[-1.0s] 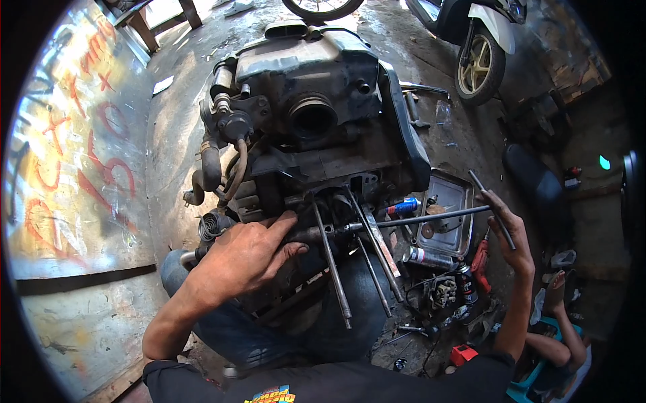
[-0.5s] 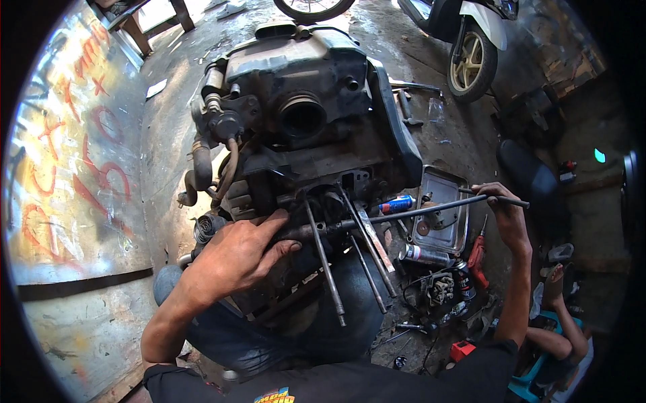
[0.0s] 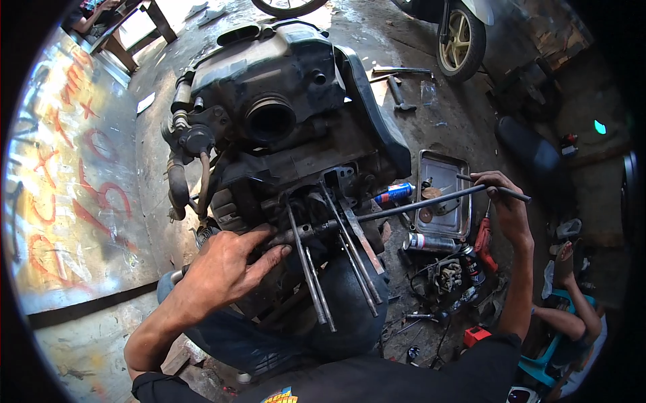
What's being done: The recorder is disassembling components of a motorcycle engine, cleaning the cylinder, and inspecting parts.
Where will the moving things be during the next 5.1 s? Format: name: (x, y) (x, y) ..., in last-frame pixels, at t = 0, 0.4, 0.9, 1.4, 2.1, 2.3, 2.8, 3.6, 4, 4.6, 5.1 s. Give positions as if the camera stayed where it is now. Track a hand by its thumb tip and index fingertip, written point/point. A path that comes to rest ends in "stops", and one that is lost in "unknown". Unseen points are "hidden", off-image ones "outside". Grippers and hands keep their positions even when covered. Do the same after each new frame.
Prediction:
metal T-handle socket wrench: (419, 205) (413, 202) (411, 202) (411, 202) (417, 203) (415, 201) (410, 195) (413, 201) (414, 202) (411, 198) (410, 191)
right hand: (485, 188)/(479, 183) (485, 168)/(481, 185) (482, 175)/(466, 164) (474, 176)/(468, 172) (485, 165)/(477, 152) (476, 185)/(471, 152) (476, 150)/(467, 161) (467, 156)/(486, 181) (478, 185)/(471, 162) (459, 135)/(470, 173) (478, 143)/(471, 153)

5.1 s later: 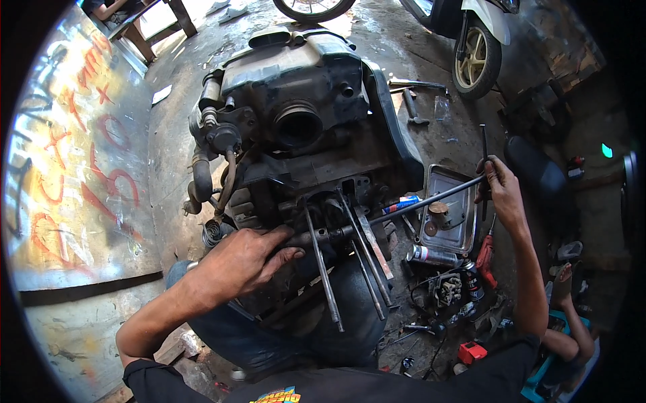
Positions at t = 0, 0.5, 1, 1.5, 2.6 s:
right hand: (489, 162)/(482, 171) (478, 184)/(479, 192) (487, 193)/(480, 191) (472, 153)/(476, 181) (486, 198)/(486, 170)

